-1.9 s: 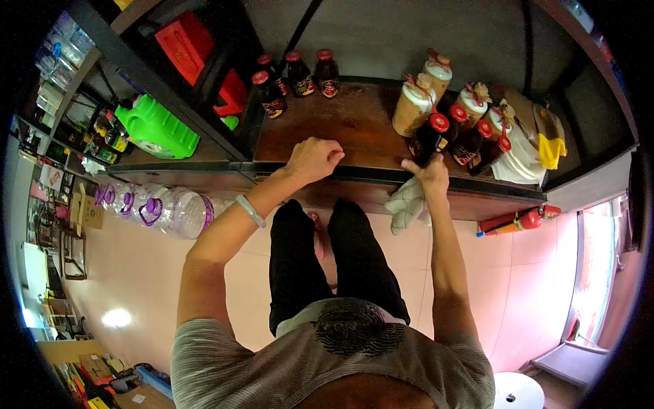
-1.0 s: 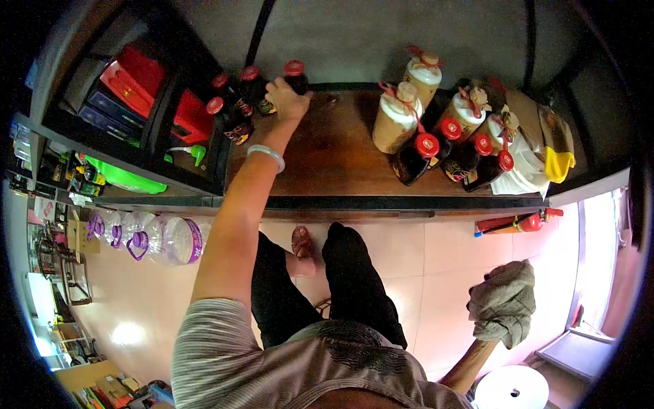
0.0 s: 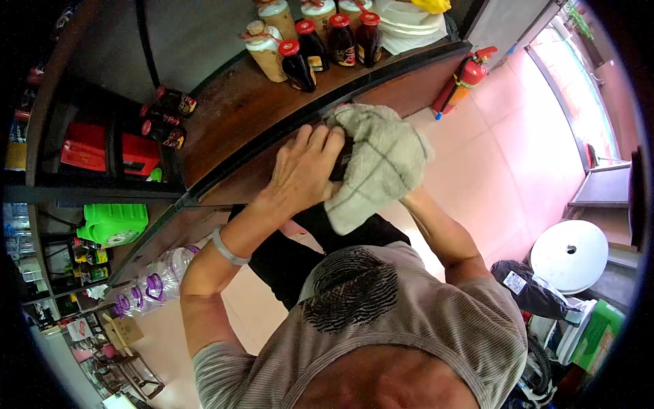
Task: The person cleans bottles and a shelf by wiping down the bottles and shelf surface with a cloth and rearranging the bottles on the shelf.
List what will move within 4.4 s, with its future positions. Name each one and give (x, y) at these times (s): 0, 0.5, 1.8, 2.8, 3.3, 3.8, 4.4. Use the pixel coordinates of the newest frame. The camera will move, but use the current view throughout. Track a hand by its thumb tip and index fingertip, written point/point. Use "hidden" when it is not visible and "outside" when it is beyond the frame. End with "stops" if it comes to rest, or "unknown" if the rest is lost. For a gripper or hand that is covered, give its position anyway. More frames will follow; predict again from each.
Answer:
grey-green checked cloth: (378, 162) (410, 142) (356, 170) (393, 153) (379, 146) (387, 148) (359, 169)
dark sauce bottle with red cap: (340, 158) (334, 131) (308, 138) (271, 72) (271, 81) stops
dark sauce bottle with red cap: (163, 133) (163, 133) (163, 133) (163, 133) (155, 135) (175, 138) (320, 155)
left hand: (336, 176)/(334, 137) (351, 156)/(319, 119) (319, 114)/(303, 105) (285, 66)/(250, 53) (168, 126)/(145, 154) (188, 137)/(163, 134) (300, 193)/(293, 142)
right hand: (357, 165)/(356, 131) (370, 134)/(368, 128) (338, 152)/(334, 137) (386, 132)/(379, 134) (371, 132)/(372, 132) (394, 131)/(396, 123) (349, 134)/(347, 118)

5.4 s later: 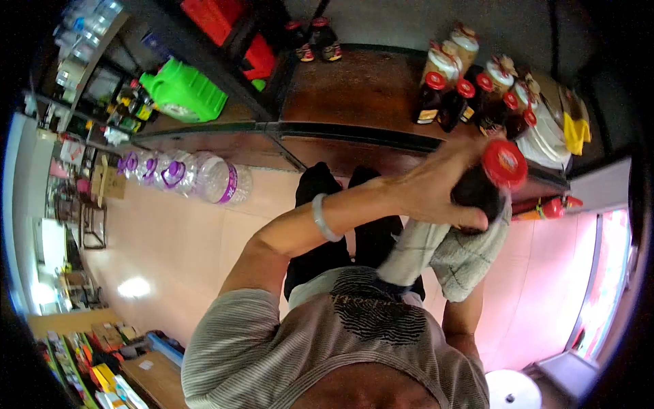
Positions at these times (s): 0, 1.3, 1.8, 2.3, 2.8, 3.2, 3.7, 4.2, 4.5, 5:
grey-green checked cloth: (458, 251) (469, 195) (486, 215) (465, 184) (459, 194) (452, 204) (472, 228) (487, 250) (522, 258) (465, 244)
dark sauce bottle with red cap: (484, 186) (487, 144) (479, 121) (479, 103) (478, 120) stops
dark sauce bottle with red cap: (325, 40) (325, 40) (325, 40) (325, 40) (325, 40) (322, 34) (362, 80) (453, 223) (473, 210) (480, 189)
left hand: (478, 223)/(492, 139) (506, 139)/(499, 127) (498, 124)/(486, 107) (498, 129)/(503, 95) (344, 61)/(319, 51) (345, 42)/(317, 40) (373, 101)/(357, 69) (437, 243)/(461, 207) (469, 242)/(477, 198) (486, 218)/(494, 175)
right hand: (495, 192)/(478, 179) (477, 177)/(477, 171) (486, 205)/(493, 192) (473, 169)/(472, 162) (455, 186)/(454, 184) (447, 204)/(451, 188) (452, 225)/(470, 198) (490, 231)/(493, 223) (524, 222)/(521, 210) (487, 209)/(480, 203)

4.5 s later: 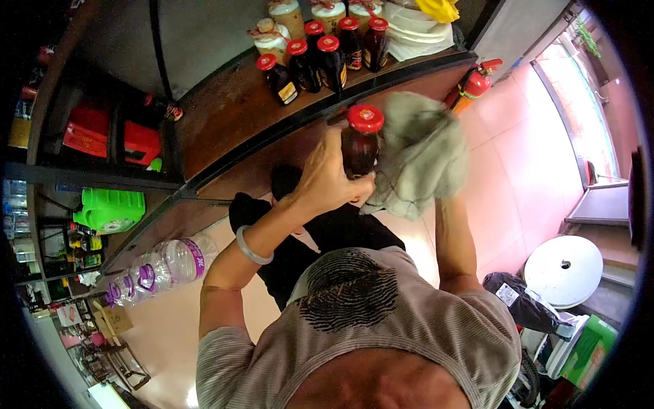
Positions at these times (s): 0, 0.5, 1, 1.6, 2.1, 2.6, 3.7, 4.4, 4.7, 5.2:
grey-green checked cloth: (417, 153) (379, 177) (379, 159) (351, 174) (340, 155) (332, 178) (435, 143) (420, 130) (411, 123) (391, 189)
dark sauce bottle with red cap: (361, 143) (354, 120) (326, 138) (308, 149) (281, 146) (268, 139) (250, 91) stops
dark sauce bottle with red cap: (163, 107) (163, 107) (163, 107) (163, 107) (163, 107) (163, 107) (163, 107) (161, 107) (154, 126) (376, 168)
left hand: (373, 174)/(350, 132) (367, 142)/(350, 99) (332, 116)/(326, 117) (344, 162)/(320, 141) (320, 155)/(302, 126) (265, 124)/(244, 115) (264, 84)/(239, 74) (175, 106)/(157, 116) (167, 119)/(150, 125) (371, 197)/(363, 150)
right hand: (384, 119)/(377, 110) (375, 132)/(368, 132) (356, 153)/(357, 134) (317, 164)/(313, 138) (297, 139)/(292, 136) (302, 164)/(301, 149) (448, 117)/(441, 118) (416, 110)/(417, 110) (396, 110)/(399, 106) (359, 187)/(364, 150)

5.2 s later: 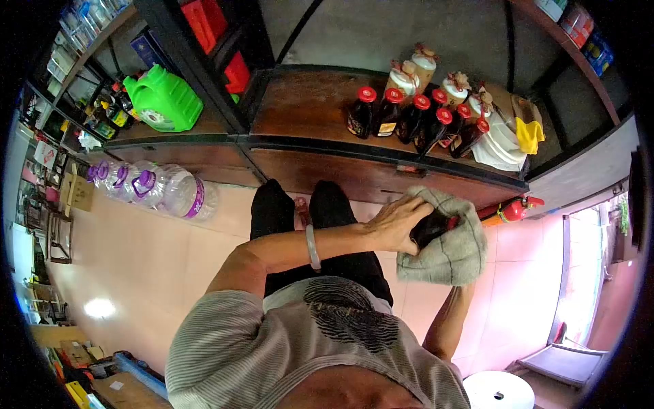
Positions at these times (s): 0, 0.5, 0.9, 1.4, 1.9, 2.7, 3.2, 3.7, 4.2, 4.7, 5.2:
grey-green checked cloth: (450, 245) (459, 237) (435, 234) (447, 229) (460, 215) (377, 223) (261, 121) outside (255, 20) (233, 46) (231, 74)
dark sauce bottle with red cap: (432, 228) (436, 219) (445, 189) (438, 181) (427, 221) (302, 159) (188, 223) (183, 216) (176, 225) (184, 222) (185, 242)
left hand: (414, 247)/(430, 210) (418, 238)/(428, 196) (441, 220)/(440, 180) (448, 205)/(439, 176) (440, 232)/(443, 201) (303, 161)/(295, 135) (175, 223)/(174, 218) (174, 215)/(170, 216) (166, 222)/(162, 224) (175, 220)/(169, 219) (176, 239)/(168, 236)
right hand: (430, 232)/(447, 210) (486, 213)/(475, 203) (454, 196)/(441, 183) (440, 216)/(447, 205) (459, 185)/(457, 174) (371, 192)/(369, 180) (267, 77)/(260, 75) outside (249, 11)/(252, 3) (229, 37)/(227, 34) (217, 58)/(213, 56)

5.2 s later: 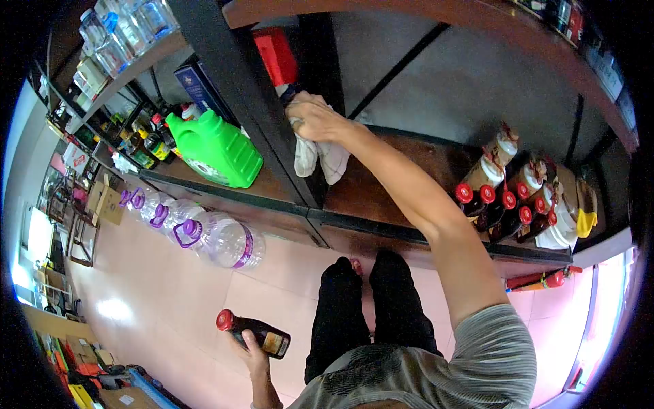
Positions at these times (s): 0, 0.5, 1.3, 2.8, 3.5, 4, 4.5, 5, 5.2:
grey-green checked cloth: (315, 148) (323, 98) (331, 69) (351, 205) (349, 148) (417, 155) (410, 155) (358, 152) (350, 155)
dark sauce bottle with red cap: (254, 334) (263, 323) (254, 316) (257, 347) (263, 311) (257, 322) (262, 312) (274, 302) (279, 288)
left hand: (243, 331)/(230, 319) (252, 316)/(237, 311) (245, 311)/(232, 305) (243, 343)/(234, 333) (250, 302)/(240, 297) (243, 313)/(235, 307) (251, 304)/(244, 298) (266, 294)/(257, 288) (271, 281)/(260, 277)
right hand: (297, 124)/(290, 120) (314, 74)/(311, 65) (300, 27)/(294, 14) (328, 206)/(327, 186) (339, 137)/(341, 127) (422, 140)/(435, 137) (410, 136)/(433, 136) (346, 141)/(351, 132) (339, 151)/(336, 139)

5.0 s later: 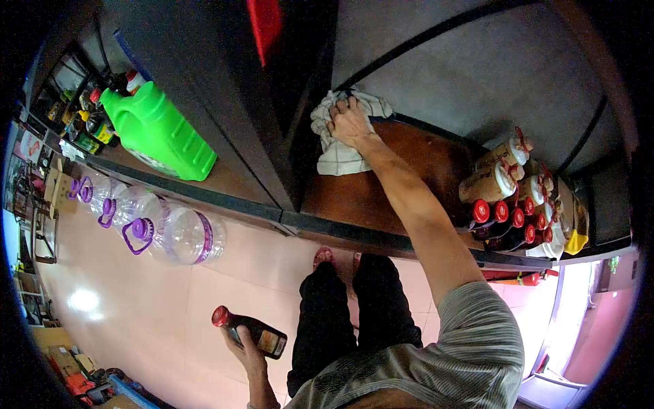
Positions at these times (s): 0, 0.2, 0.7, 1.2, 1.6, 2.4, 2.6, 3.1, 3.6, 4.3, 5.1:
grey-green checked cloth: (343, 135) (335, 139) (324, 141) (329, 153) (277, 122) (284, 148) (280, 143) (282, 133) (330, 186) (328, 179) (338, 208)
dark sauce bottle with red cap: (251, 332) (256, 320) (248, 332) (248, 334) (239, 326) (234, 334) (227, 332) (232, 332) (233, 336) (250, 366) (249, 379)
left hand: (241, 327)/(228, 315) (246, 316)/(230, 304) (237, 327)/(223, 313) (243, 330)/(223, 318) (236, 321)/(224, 315) (232, 331)/(224, 325) (225, 327)/(219, 322) (232, 329)/(225, 321) (225, 331)/(213, 322) (240, 364)/(223, 348) (240, 377)/(224, 365)
right hand: (330, 121)/(336, 110) (320, 134)/(318, 118) (298, 118)/(301, 101) (287, 133)/(289, 119) (287, 125)/(287, 110) (292, 154)/(284, 141) (275, 151)/(266, 136) (289, 140)/(287, 120) (304, 150)/(304, 134) (300, 188)/(301, 169) (318, 205)/(327, 175)

